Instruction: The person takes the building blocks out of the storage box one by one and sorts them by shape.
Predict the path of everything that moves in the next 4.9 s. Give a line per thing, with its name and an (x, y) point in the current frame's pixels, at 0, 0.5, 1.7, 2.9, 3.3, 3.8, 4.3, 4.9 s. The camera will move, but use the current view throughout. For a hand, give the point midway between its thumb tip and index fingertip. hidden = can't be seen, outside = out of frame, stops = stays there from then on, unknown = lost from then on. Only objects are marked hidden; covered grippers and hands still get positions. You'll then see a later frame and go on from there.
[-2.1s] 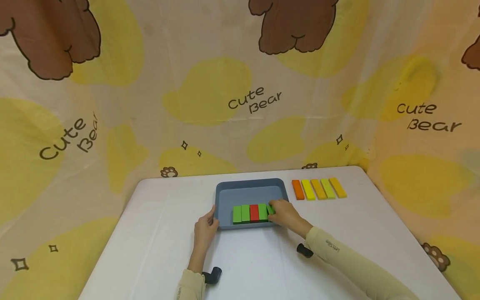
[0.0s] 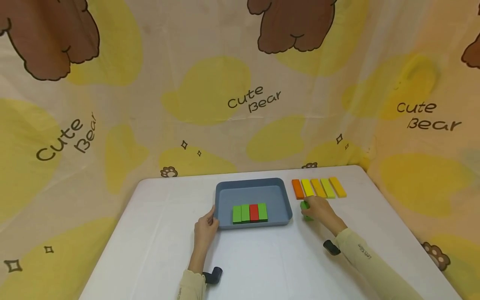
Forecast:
green rectangular block: (263, 212) (263, 212) (262, 211) (259, 212) (259, 212) (261, 212) (269, 206) (309, 198)
right hand: (301, 208) (301, 201) (255, 209) (252, 212) (252, 213) (255, 214) (263, 203) (303, 194)

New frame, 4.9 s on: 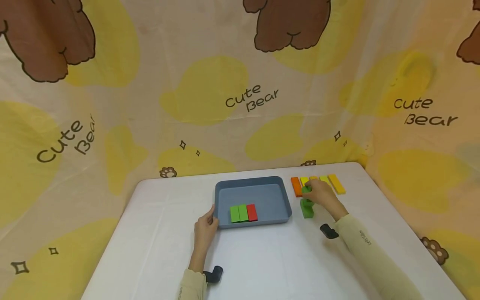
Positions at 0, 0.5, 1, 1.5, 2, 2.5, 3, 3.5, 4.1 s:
green rectangular block: (307, 196) (319, 203) stops
right hand: (302, 192) (313, 199) (311, 201) (311, 200) (296, 192) (262, 199) (247, 208) (246, 212) (246, 215)

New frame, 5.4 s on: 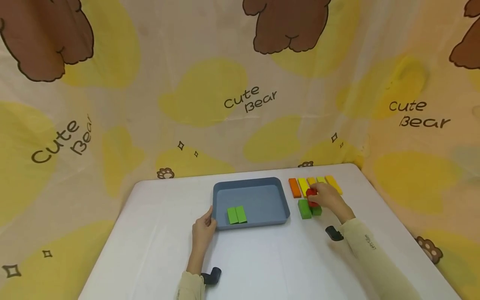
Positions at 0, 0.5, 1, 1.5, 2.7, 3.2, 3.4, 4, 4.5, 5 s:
red rectangular block: (313, 197) (327, 202) (325, 205) stops
green rectangular block: (241, 215) (241, 215) (241, 215) (241, 215) (241, 215) (241, 215) (241, 215) (239, 213) (239, 213) (248, 207)
right hand: (307, 194) (323, 199) (321, 203) (321, 203) (282, 194) (246, 208) (238, 212) (234, 214) (233, 215) (243, 207)

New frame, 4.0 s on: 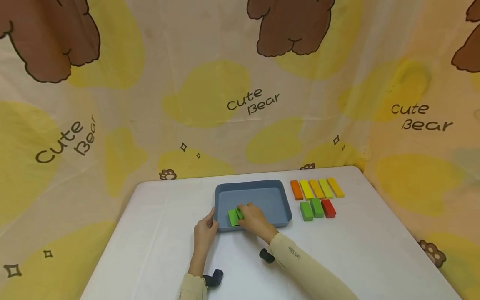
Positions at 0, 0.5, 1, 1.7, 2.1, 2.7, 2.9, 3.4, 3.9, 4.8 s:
green rectangular block: (241, 215) (241, 214) (250, 209) (312, 195) (333, 198) (337, 204) stops
right hand: (236, 216) (235, 217) (245, 209) (307, 192) (328, 196) (331, 203) (331, 203) (331, 204) (321, 193) (246, 206)

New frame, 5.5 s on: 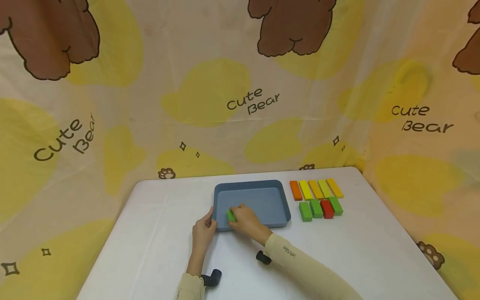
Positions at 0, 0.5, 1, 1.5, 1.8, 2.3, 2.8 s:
green rectangular block: (232, 216) (230, 216) (232, 215) (253, 206) (279, 199) (334, 192) hidden
right hand: (226, 217) (227, 221) (227, 219) (248, 203) (275, 195) (329, 190) unknown

